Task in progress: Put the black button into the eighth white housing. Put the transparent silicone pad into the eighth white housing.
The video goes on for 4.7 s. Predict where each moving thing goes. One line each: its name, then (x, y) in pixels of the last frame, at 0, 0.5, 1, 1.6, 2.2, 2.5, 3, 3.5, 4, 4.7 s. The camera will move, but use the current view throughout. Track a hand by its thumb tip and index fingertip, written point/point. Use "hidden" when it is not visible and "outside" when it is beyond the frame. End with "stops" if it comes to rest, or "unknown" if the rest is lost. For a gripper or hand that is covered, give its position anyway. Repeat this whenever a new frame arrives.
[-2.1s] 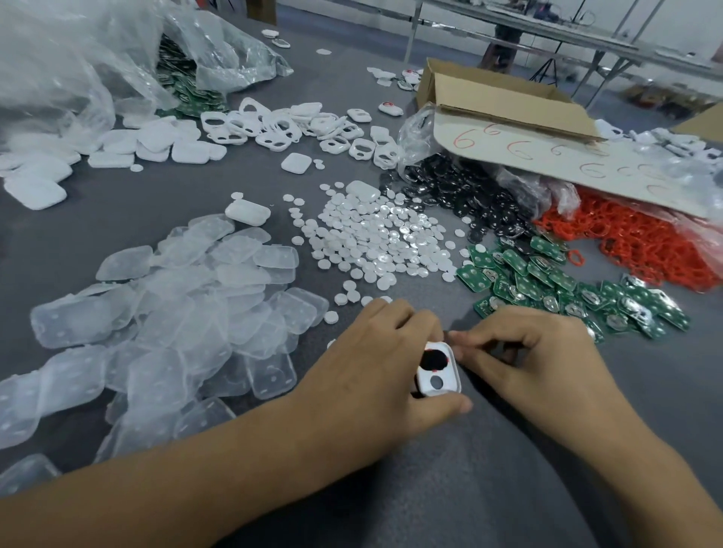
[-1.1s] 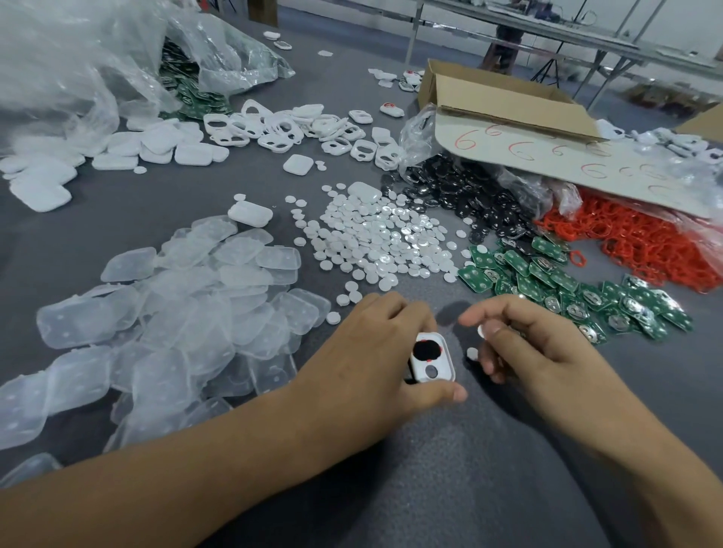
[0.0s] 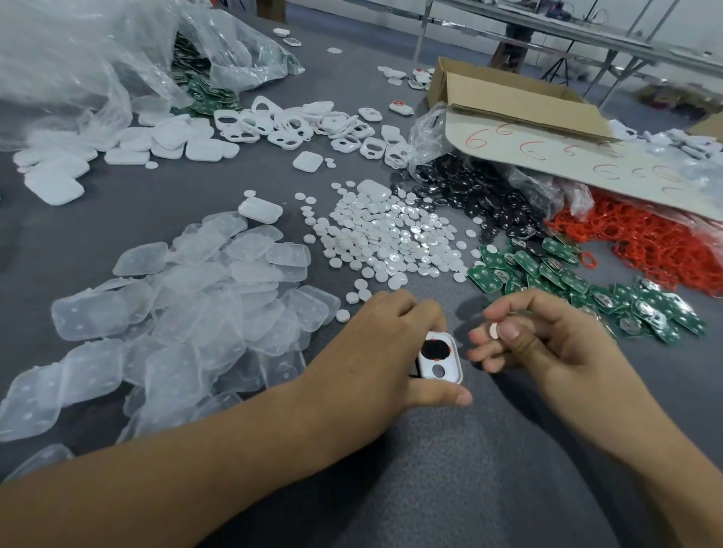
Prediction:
small white round button: (495, 331) (475, 339) (457, 354) hidden hidden hidden (434, 365) stops
left hand: (477, 407)/(445, 346) (475, 405)/(453, 340) (474, 404)/(454, 336) (472, 417)/(444, 336) (466, 410)/(434, 335) (466, 410)/(439, 336) (464, 406)/(444, 335) (458, 340)/(428, 271) (308, 258)/(320, 255) (410, 278)/(410, 255)
right hand: (500, 327)/(484, 324) (482, 334)/(468, 333) (463, 350)/(458, 350) (434, 364)/(447, 364) (434, 362)/(447, 362) (434, 365)/(439, 351) (443, 339)/(443, 329) (500, 314)/(500, 291) (307, 305)/(305, 294) (432, 268)/(433, 241)

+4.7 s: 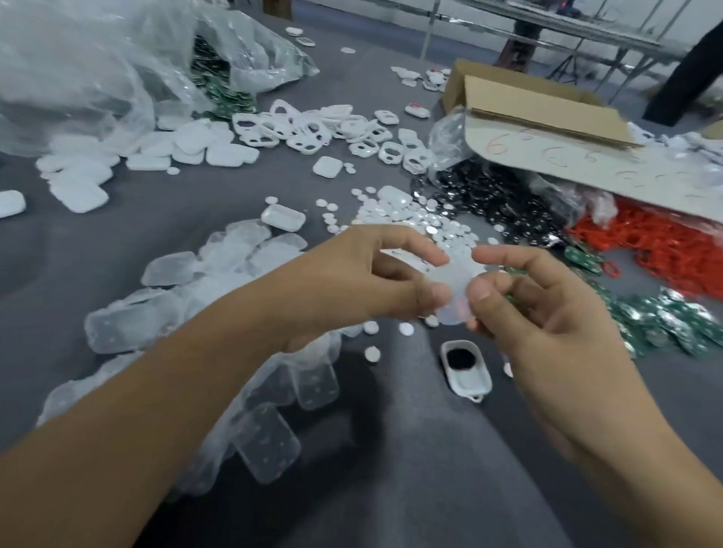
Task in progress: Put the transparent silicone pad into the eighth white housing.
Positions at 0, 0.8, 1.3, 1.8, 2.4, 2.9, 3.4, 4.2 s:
white plastic housing: (465, 371) (465, 371) (465, 371) (475, 381) stops
transparent silicone pad: (454, 285) (508, 370) (511, 319) (481, 370) (478, 381) stops
left hand: (447, 295)/(444, 269) (486, 352)/(498, 322) (508, 360)/(476, 307) (491, 418)/(499, 292) (481, 419)/(494, 298) (483, 418)/(492, 320) (485, 420)/(485, 336) (486, 421)/(486, 344)
right hand: (469, 285)/(471, 258) (497, 405)/(495, 362) (530, 337)/(513, 317) (488, 343)/(471, 344) (474, 367)/(475, 361) (466, 389)/(472, 376) (522, 328)/(530, 301) (588, 297)/(579, 280)

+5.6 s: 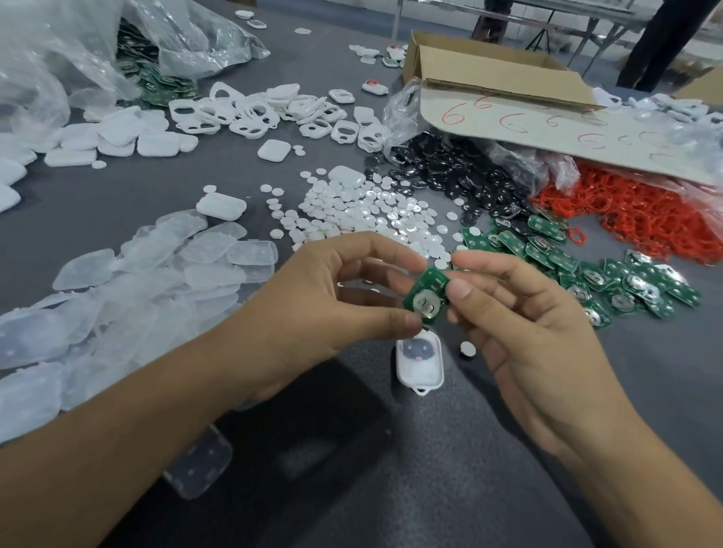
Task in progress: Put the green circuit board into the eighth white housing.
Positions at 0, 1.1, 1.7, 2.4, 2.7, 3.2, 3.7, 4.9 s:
green circuit board: (427, 297) (424, 293) (430, 340) (418, 356) (417, 357) (418, 356) (415, 355) (418, 364)
left hand: (418, 330)/(424, 271) (422, 323)/(420, 282) (439, 433)/(446, 274) (431, 413)/(437, 287) (433, 410)/(437, 291) (432, 407)/(437, 294) (431, 405)/(433, 302) (376, 266)/(382, 227)
right hand: (463, 299)/(454, 266) (422, 324)/(427, 256) (435, 373)/(432, 321) (430, 395)/(421, 332) (426, 379)/(418, 344) (417, 375)/(416, 347) (413, 372)/(416, 366) (459, 295)/(461, 243)

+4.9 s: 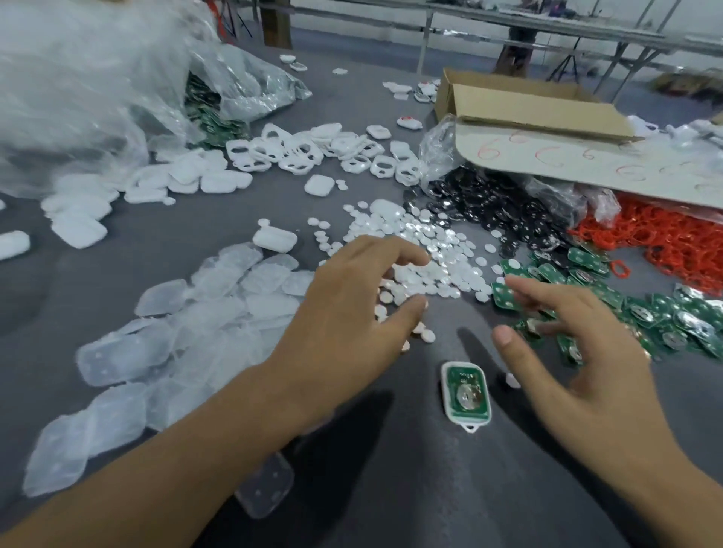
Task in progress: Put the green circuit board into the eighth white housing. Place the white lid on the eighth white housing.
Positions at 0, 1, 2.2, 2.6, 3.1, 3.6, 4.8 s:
white plastic lid: hidden (231, 179) (482, 327) (481, 367) (544, 403) (517, 388) (540, 404)
left hand: (423, 299)/(430, 263) (204, 179)/(210, 178) (469, 323)/(484, 297) (458, 326)/(477, 309) (493, 462)/(498, 317) (493, 444)/(492, 313) (488, 405)/(472, 374)
right hand: (506, 330)/(507, 279) (233, 187)/(226, 182) (505, 350)/(503, 349) (493, 412)/(487, 325) (553, 453)/(534, 386) (513, 426)/(508, 367) (538, 451)/(529, 390)

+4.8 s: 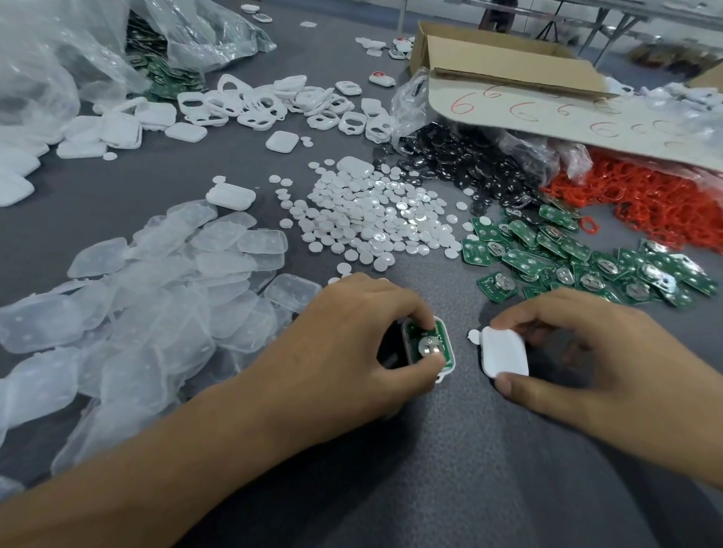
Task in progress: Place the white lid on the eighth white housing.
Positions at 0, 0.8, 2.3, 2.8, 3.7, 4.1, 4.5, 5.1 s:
white plastic housing: (430, 349) (425, 348) (415, 328) (417, 323) (410, 297) (412, 283) (401, 307) (397, 296)
white plastic lid: (504, 354) (465, 339) (419, 323) (420, 322) (410, 297) (415, 283) (404, 308) (399, 295)
left hand: (452, 357)/(437, 327) (453, 411)/(443, 286) (417, 357)/(425, 291) (403, 343)/(425, 304) (430, 288)/(432, 279) (430, 305)/(426, 264) (417, 301)/(417, 285) (405, 285)/(411, 275)
right hand: (501, 399)/(493, 342) (462, 379)/(456, 319) (422, 367)/(424, 310) (414, 330)/(418, 303) (406, 323)/(422, 314) (413, 303)/(422, 269) (415, 303)/(414, 299) (394, 323)/(406, 303)

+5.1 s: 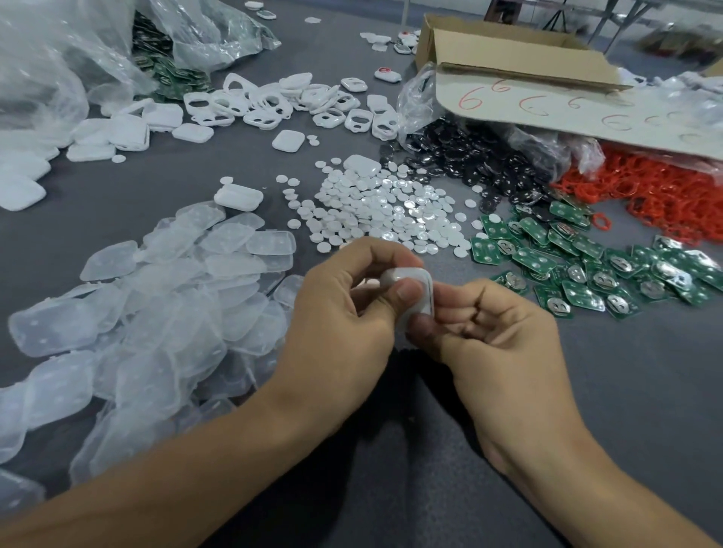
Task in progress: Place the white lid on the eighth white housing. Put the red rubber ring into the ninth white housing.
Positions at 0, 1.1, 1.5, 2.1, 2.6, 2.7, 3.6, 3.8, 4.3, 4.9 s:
white plastic housing: (409, 298) (427, 303) (431, 286) (435, 288) outside outside hidden hidden hidden hidden
white plastic lid: (409, 296) (429, 299) (430, 285) (435, 288) outside outside hidden hidden hidden hidden
white plastic housing: hidden hidden hidden hidden hidden hidden hidden hidden (389, 83) (479, 467)
left hand: (415, 286)/(422, 276) (423, 293)/(433, 288) (433, 294)/(417, 278) (433, 305)/(429, 292) outside outside (363, 108)/(368, 107) (335, 107)/(345, 104) (381, 81)/(389, 78) (484, 462)/(500, 395)
right hand: (404, 324)/(417, 304) (422, 299)/(426, 288) (451, 293)/(447, 273) (445, 297)/(438, 280) outside outside (389, 140)/(379, 134) (358, 121)/(356, 127) (404, 109)/(399, 110) (473, 537)/(482, 517)

